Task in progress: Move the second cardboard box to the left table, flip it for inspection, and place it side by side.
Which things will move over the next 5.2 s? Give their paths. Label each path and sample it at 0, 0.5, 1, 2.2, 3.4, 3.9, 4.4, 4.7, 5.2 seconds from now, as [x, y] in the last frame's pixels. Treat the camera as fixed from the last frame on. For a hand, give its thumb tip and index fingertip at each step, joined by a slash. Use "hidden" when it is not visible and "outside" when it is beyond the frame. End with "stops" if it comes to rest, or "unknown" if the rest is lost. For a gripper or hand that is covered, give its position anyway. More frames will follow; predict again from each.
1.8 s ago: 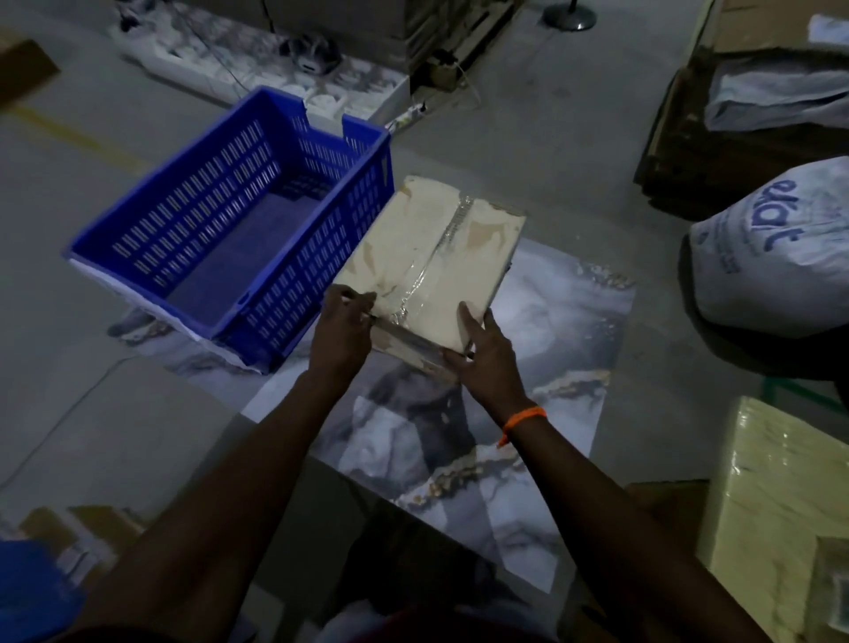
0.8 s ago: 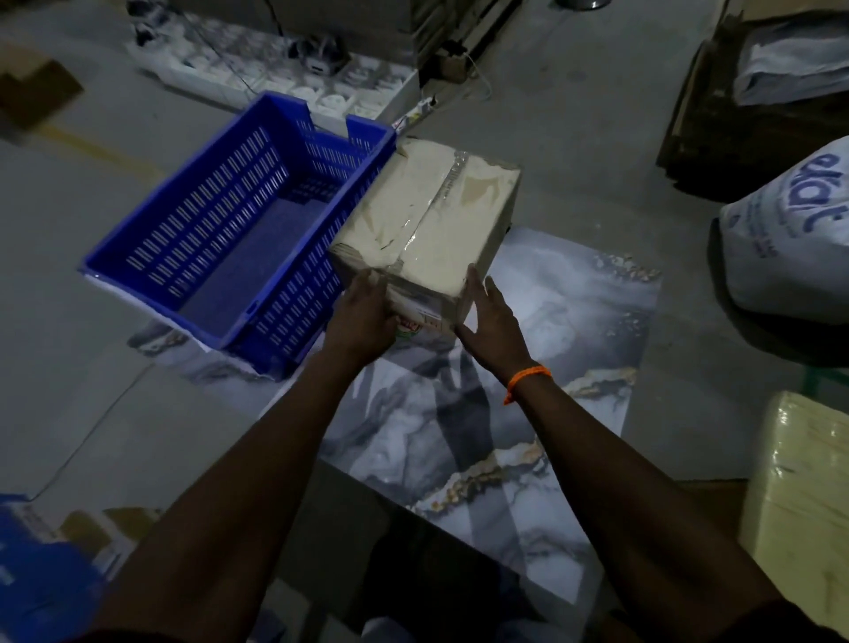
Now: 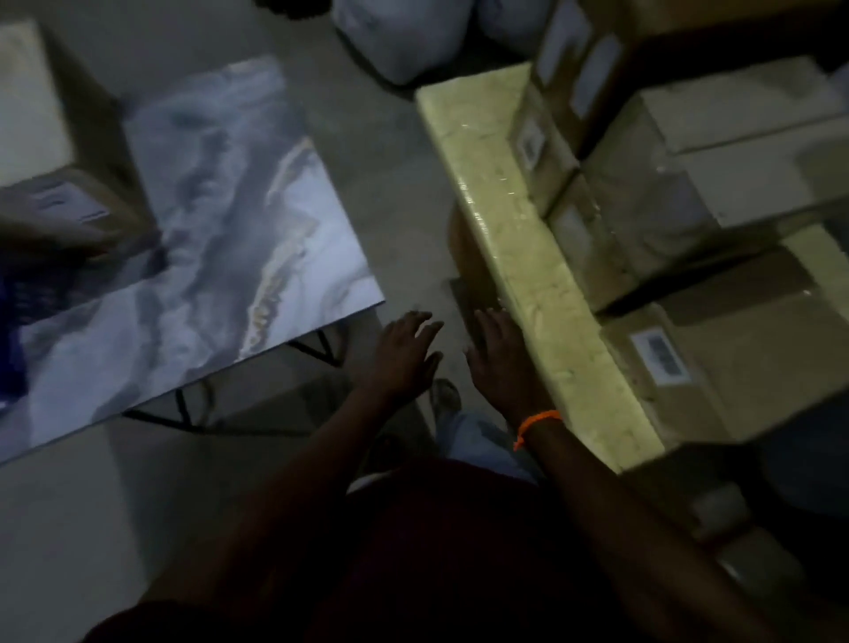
brown PICO cardboard box: [730, 351] [730, 351] [728, 367] [289, 268] [249, 250] [171, 189] [155, 213] [160, 209] [236, 216]
left hand: [437, 357]/[435, 329] [691, 349]/[674, 321] [684, 358]/[649, 349] [196, 339]/[176, 339] [147, 213]/[128, 227] outside outside/[19, 259] [10, 238]/outside [33, 223]/[70, 231]
right hand: [466, 345]/[477, 316] [753, 410]/[786, 388] [782, 438]/[785, 426] [363, 319]/[365, 289] [240, 177]/[249, 167] [232, 73]/[234, 106] [220, 125]/[233, 153] [196, 113]/[192, 116] [290, 81]/[281, 115]

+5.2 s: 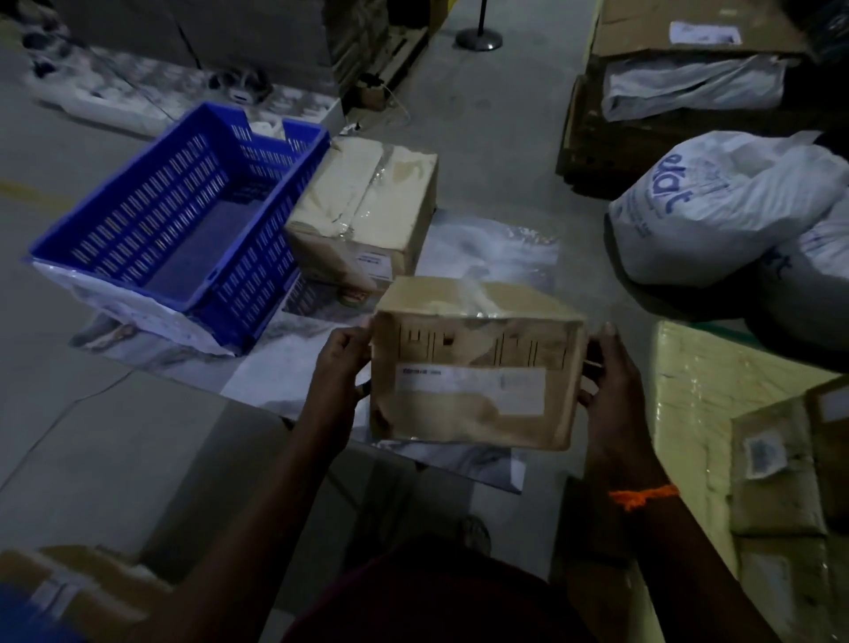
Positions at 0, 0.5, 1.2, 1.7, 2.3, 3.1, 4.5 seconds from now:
brown PICO cardboard box: [475, 365] [458, 396] [471, 398] [481, 335] [482, 341] [406, 337] [445, 395]
left hand: [372, 321]/[380, 324] [386, 424]/[378, 407] [408, 324]/[411, 325] [396, 324]/[397, 334] [381, 335]/[390, 343] [287, 311]/[318, 320] [341, 402]/[338, 402]
right hand: [605, 329]/[572, 335] [527, 427]/[535, 425] [553, 336]/[543, 339] [599, 354]/[583, 357] [606, 359]/[591, 343] [501, 366]/[513, 352] [560, 412]/[555, 430]

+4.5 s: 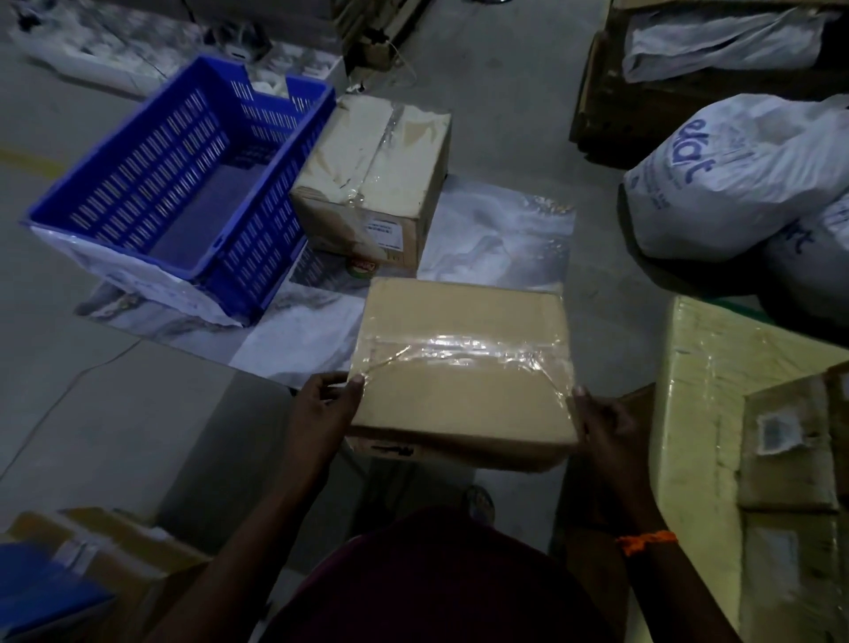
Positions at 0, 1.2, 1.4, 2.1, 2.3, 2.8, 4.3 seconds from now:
brown PICO cardboard box: [462, 371] [473, 359] [470, 353] [469, 340] [470, 344] [469, 343] [460, 367]
left hand: [356, 376]/[352, 376] [336, 358]/[349, 362] [343, 361]/[351, 354] [458, 346]/[453, 311] [456, 353]/[453, 318] [420, 378]/[404, 329] [379, 404]/[353, 386]
right hand: [580, 390]/[573, 408] [615, 381]/[592, 382] [602, 378]/[588, 382] [470, 347]/[475, 311] [473, 351]/[477, 315] [517, 375]/[534, 333] [548, 403]/[565, 399]

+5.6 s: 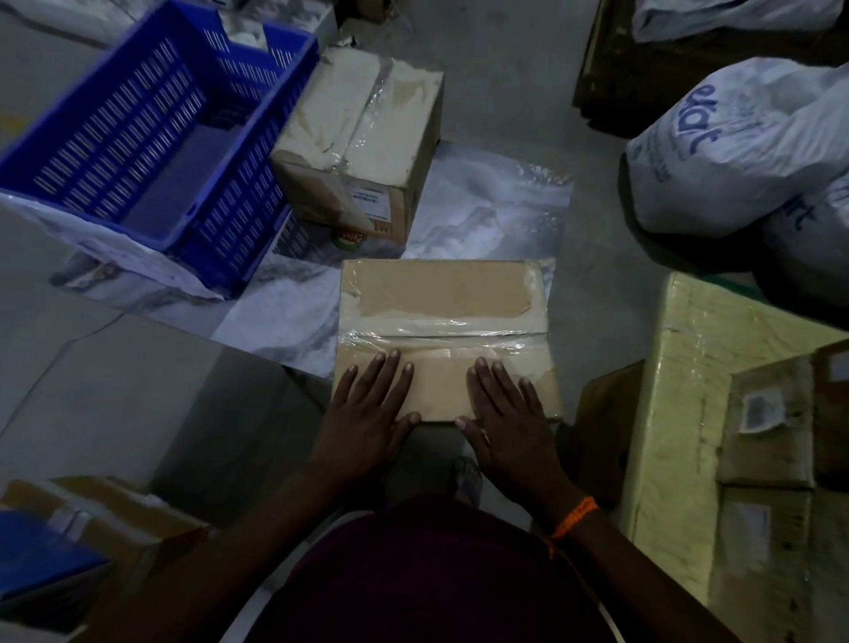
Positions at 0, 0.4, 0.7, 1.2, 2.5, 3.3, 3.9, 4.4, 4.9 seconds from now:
brown PICO cardboard box: [444, 341] [445, 342] [445, 338] [457, 321] [455, 333] [461, 310] [447, 327] stops
left hand: [413, 413]/[404, 369] [384, 353]/[360, 312] [358, 287]/[345, 292] [319, 324]/[338, 330] [400, 394]/[381, 337] [359, 290]/[341, 276] [354, 373]/[337, 356] [427, 323]/[424, 285] [423, 351]/[410, 306]
right hand: [461, 414]/[473, 372] [514, 343]/[538, 314] [522, 294]/[531, 293] [601, 340]/[577, 338] [499, 390]/[522, 338] [556, 296]/[573, 263] [535, 381]/[551, 380] [445, 315]/[463, 278] [455, 343]/[469, 309]

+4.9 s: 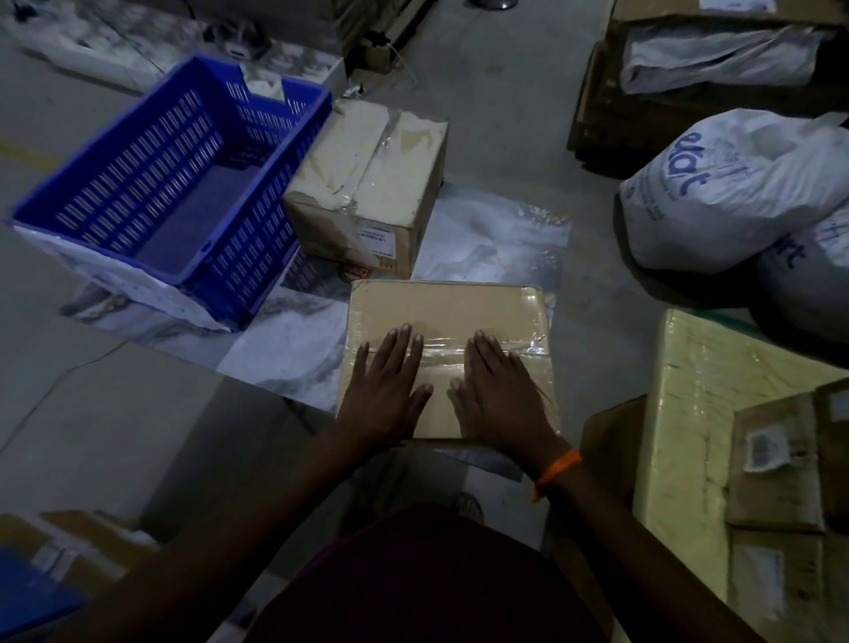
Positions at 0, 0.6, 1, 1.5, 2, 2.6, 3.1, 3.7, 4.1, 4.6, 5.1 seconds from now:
brown PICO cardboard box: [448, 361] [449, 360] [454, 361] [462, 387] [477, 341] [473, 343] [476, 330] [478, 328] [475, 328] [478, 323] [493, 324]
left hand: [427, 385]/[414, 341] [411, 431]/[394, 391] [448, 350]/[433, 307] [440, 343]/[418, 322] [365, 287]/[379, 291] [366, 345]/[367, 312] [415, 327]/[414, 269] [462, 330]/[461, 293] [430, 382]/[435, 334] [444, 371]/[442, 329] [432, 317]/[417, 280]
right hand: [459, 378]/[472, 344] [477, 429]/[489, 389] [537, 451]/[546, 461] [538, 381]/[554, 357] [605, 308]/[583, 299] [590, 374]/[576, 357] [540, 340]/[566, 297] [486, 328]/[496, 295] [501, 396]/[506, 348] [513, 369]/[513, 342] [565, 314]/[564, 294]

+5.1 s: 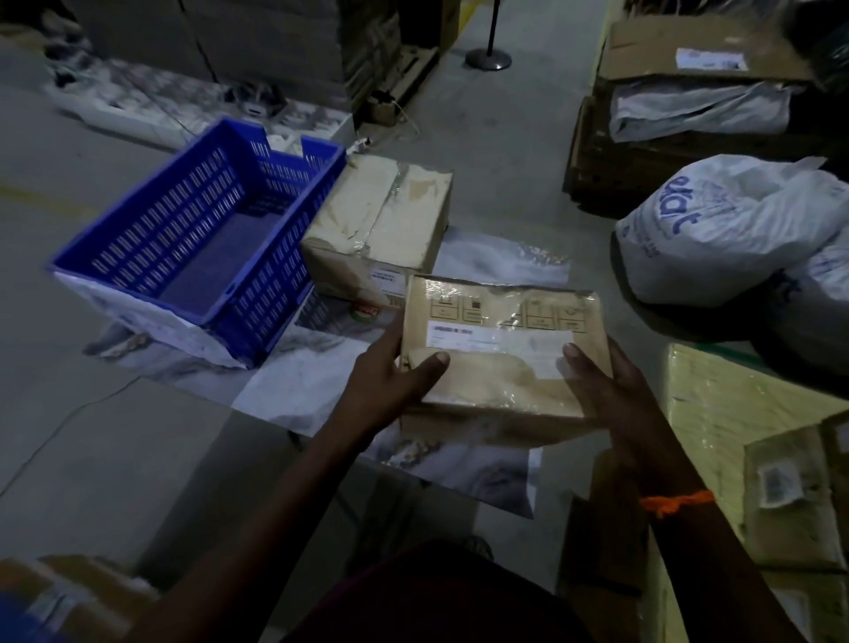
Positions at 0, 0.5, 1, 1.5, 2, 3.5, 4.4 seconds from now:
brown PICO cardboard box: [501, 359] [494, 415] [479, 420] [503, 411] [492, 359] [488, 355] [498, 403]
left hand: [445, 353]/[430, 318] [414, 399]/[412, 400] [428, 392]/[410, 375] [422, 321]/[424, 328] [402, 356]/[396, 355] [438, 389]/[444, 344] [457, 387]/[441, 341]
right hand: [569, 349]/[568, 330] [583, 435]/[578, 432] [538, 397]/[546, 390] [617, 355]/[592, 353] [572, 369]/[577, 358] [522, 394]/[523, 353] [551, 401]/[575, 372]

